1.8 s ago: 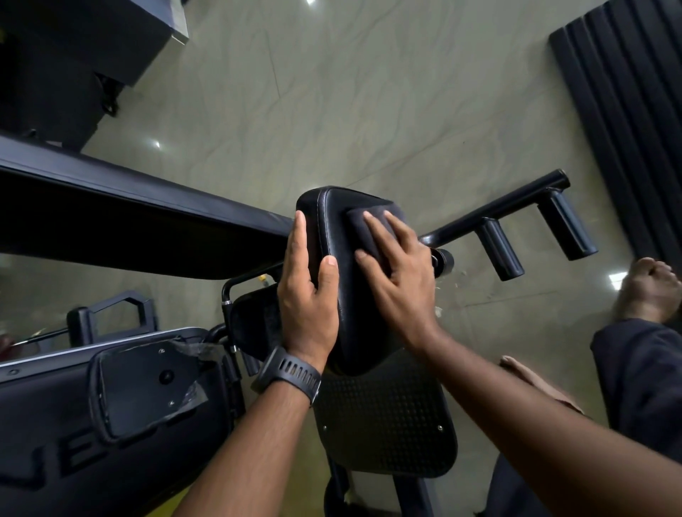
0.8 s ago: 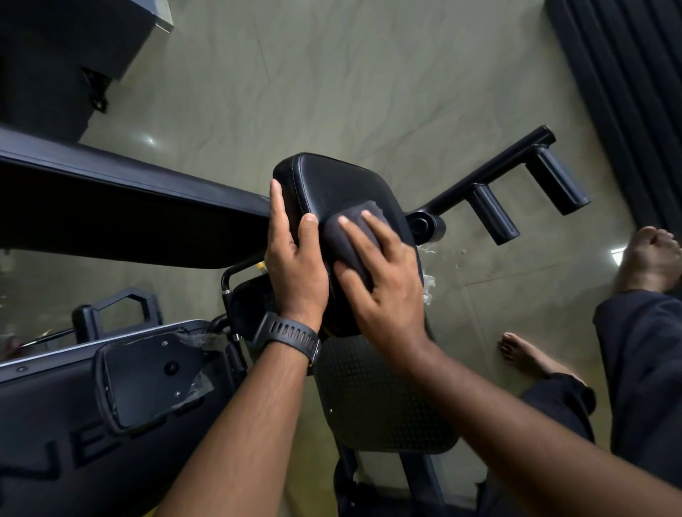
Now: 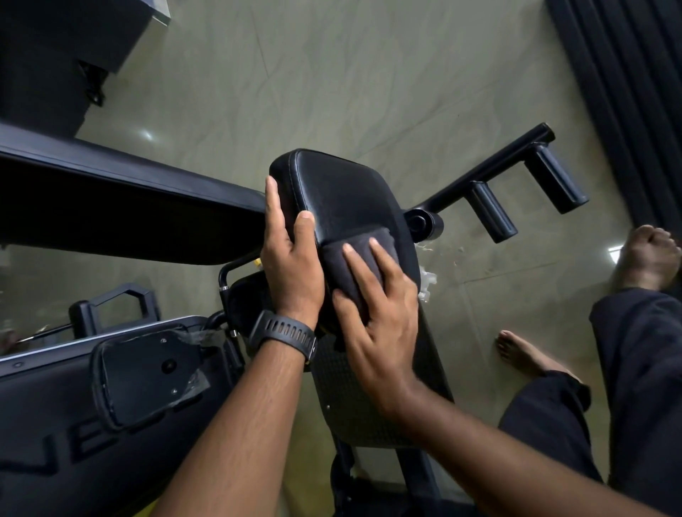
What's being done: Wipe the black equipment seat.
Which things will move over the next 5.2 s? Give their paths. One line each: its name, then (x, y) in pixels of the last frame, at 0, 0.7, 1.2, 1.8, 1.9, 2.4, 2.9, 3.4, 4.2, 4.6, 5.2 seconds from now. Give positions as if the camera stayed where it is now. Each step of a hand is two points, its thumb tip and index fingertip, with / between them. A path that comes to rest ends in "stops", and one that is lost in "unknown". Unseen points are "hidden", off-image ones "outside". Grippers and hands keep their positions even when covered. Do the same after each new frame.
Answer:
dark grey folded cloth: (359, 260) (384, 206) (370, 186) (340, 171) (337, 155) (349, 152) (373, 162) (390, 176) (351, 144) (378, 196) (411, 236)
left hand: (302, 211)/(270, 180) (303, 212)/(268, 177) (303, 215)/(270, 181) (306, 216)/(281, 179) (306, 217)/(283, 178) (306, 216)/(284, 177) (302, 211)/(281, 172) (303, 214)/(283, 173) (305, 215)/(285, 174) (301, 212)/(278, 175) (295, 205)/(274, 165)
right hand: (343, 293)/(352, 243) (374, 215)/(383, 187) (357, 197)/(366, 164) (330, 191)/(336, 147) (328, 174)/(334, 132) (344, 163)/(348, 132) (367, 169)/(371, 148) (386, 185)/(390, 164) (349, 149)/(346, 127) (375, 211)/(376, 180) (405, 244)/(414, 218)

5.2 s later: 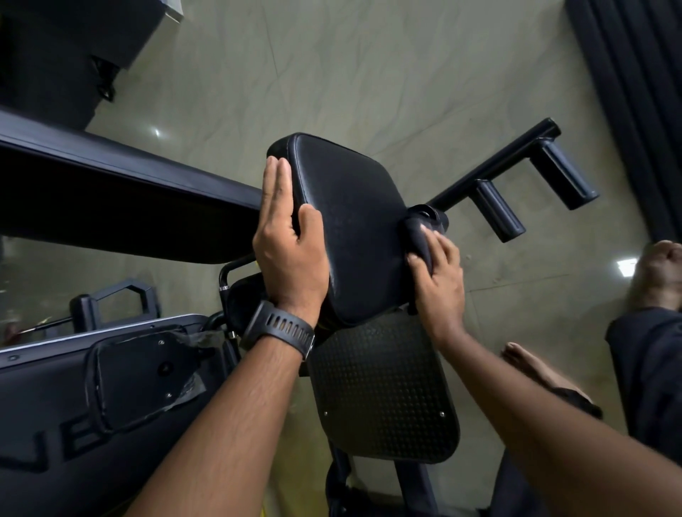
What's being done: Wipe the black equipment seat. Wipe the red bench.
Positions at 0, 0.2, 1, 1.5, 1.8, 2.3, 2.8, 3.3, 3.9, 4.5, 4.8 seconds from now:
dark grey folded cloth: (419, 243) (398, 270) (374, 240) (350, 205) (378, 180) (398, 192) (350, 152) hidden hidden hidden hidden
left hand: (297, 206)/(276, 163) (299, 204)/(281, 162) (293, 205)/(284, 161) (298, 211)/(287, 167) (298, 212)/(286, 167) (291, 202)/(275, 160) (280, 141)/(310, 147) unknown
right hand: (413, 251)/(422, 223) (378, 284)/(393, 245) (351, 257)/(366, 212) (333, 224)/(339, 177) (370, 194)/(375, 163) (394, 202)/(401, 177) (336, 132)/(345, 100) unknown

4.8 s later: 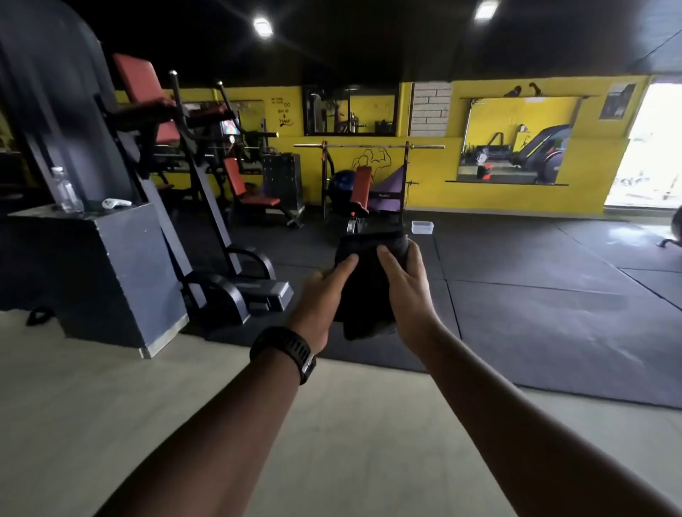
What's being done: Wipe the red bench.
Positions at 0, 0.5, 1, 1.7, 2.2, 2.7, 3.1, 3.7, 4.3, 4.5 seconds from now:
dark grey folded cloth: (369, 284) (343, 193) (333, 167) (340, 155) (343, 151) (341, 146) (335, 145) (336, 147) (343, 152) (347, 155)
left hand: (357, 257)/(363, 266) (335, 174)/(338, 183) (326, 153)/(328, 157) (335, 146)/(336, 149) (340, 145)/(341, 148) (338, 141)/(339, 143) (333, 141)/(333, 143) (334, 144)/(334, 145) (343, 150)/(343, 152) (347, 153)/(347, 154)
right hand: (380, 248)/(384, 239) (347, 174)/(346, 175) (336, 154)/(337, 157) (342, 146)/(343, 147) (346, 143)/(346, 144) (343, 139)/(343, 140) (337, 140)/(337, 140) (338, 143)/(338, 144) (346, 148)/(348, 150) (350, 151)/(352, 152)

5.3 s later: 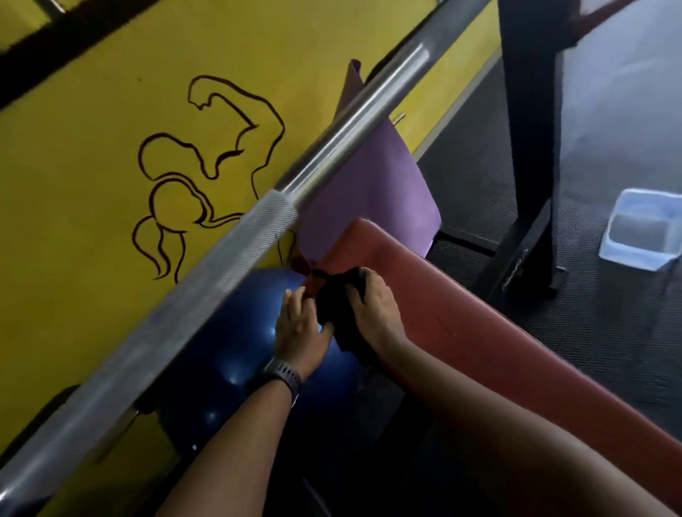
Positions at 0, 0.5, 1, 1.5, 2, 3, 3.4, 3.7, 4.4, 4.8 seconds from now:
dark grey folded cloth: (341, 302) (345, 297) (361, 288) (372, 252) (372, 234) (348, 263) (350, 300) (403, 299) (340, 277) (369, 296)
left hand: (330, 321)/(312, 301) (339, 337)/(307, 269) (343, 339)/(308, 269) (344, 339)/(309, 268) (345, 338)/(311, 267) (345, 337)/(313, 270) (340, 338)/(309, 270) (345, 339)/(310, 268) (342, 336)/(315, 272) (330, 308)/(311, 270)
right hand: (352, 285)/(356, 275) (321, 319)/(338, 280) (338, 297)/(362, 274) (353, 263)/(370, 238) (356, 246)/(370, 221) (330, 273)/(337, 247) (333, 311)/(342, 282) (379, 306)/(403, 281) (322, 289)/(325, 261) (352, 309)/(365, 278)

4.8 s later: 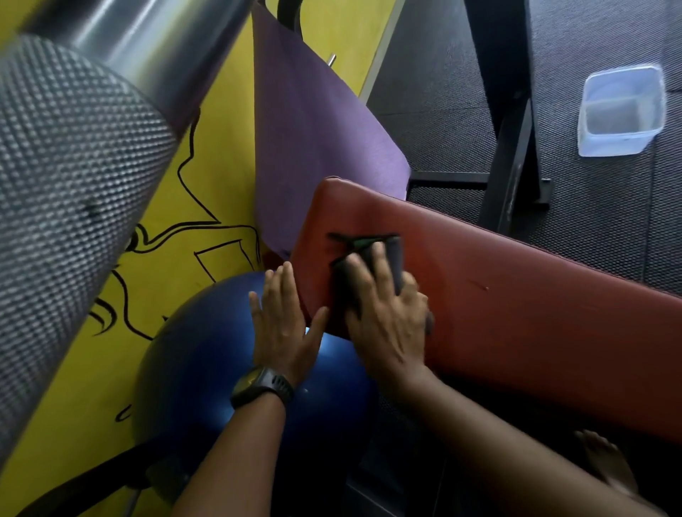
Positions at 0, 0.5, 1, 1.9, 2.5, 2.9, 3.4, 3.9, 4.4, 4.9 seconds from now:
dark grey folded cloth: (371, 276) (388, 265) (424, 240) (468, 265) (470, 266) (429, 214) (441, 232) (423, 238) (433, 266) (459, 285)
left hand: (325, 306)/(285, 266) (329, 249)/(309, 219) (346, 257)/(328, 219) (351, 257)/(334, 214) (350, 258)/(334, 215) (350, 257)/(334, 214) (350, 257)/(334, 214) (351, 258)/(334, 215) (380, 275)/(374, 225) (408, 263)/(396, 218)
right hand: (354, 299)/(358, 254) (364, 290)/(376, 246) (390, 252)/(408, 216) (435, 275)/(458, 241) (434, 272)/(459, 238) (403, 226)/(411, 189) (418, 251)/(425, 212) (406, 265)/(400, 226) (409, 285)/(412, 251) (425, 298)/(440, 263)

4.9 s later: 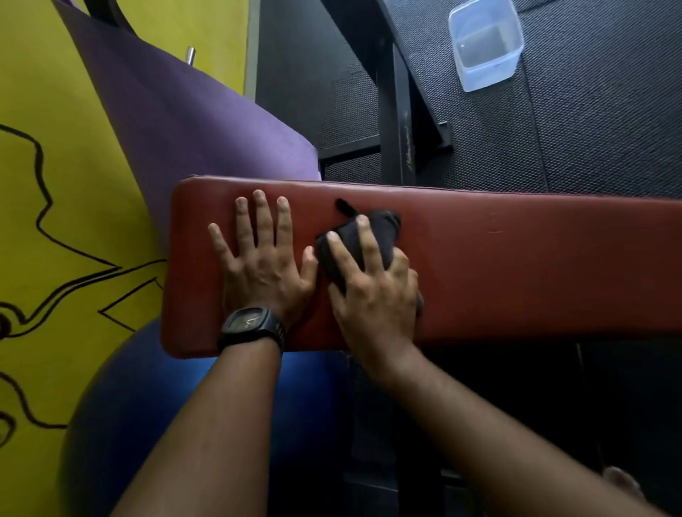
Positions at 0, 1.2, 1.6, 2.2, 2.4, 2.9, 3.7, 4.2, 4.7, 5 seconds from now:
dark grey folded cloth: (362, 254) (360, 229) (389, 276) (397, 295) (388, 220) (362, 217) (482, 240) (479, 213) (469, 201) (472, 272)
left hand: (305, 248)/(277, 203) (318, 251)/(292, 203) (318, 251)/(291, 201) (318, 251)/(292, 201) (318, 251)/(291, 200) (318, 252)/(292, 201) (376, 261)/(347, 206) (382, 253)/(356, 200) (396, 258)/(374, 205) (392, 255)/(373, 208)
right hand: (333, 279)/(336, 236) (340, 259)/(335, 218) (360, 304)/(371, 253) (367, 322)/(378, 273) (371, 248)/(365, 204) (347, 248)/(333, 213) (451, 253)/(475, 212) (450, 226)/(467, 187) (444, 219)/(452, 174) (439, 290)/(456, 245)

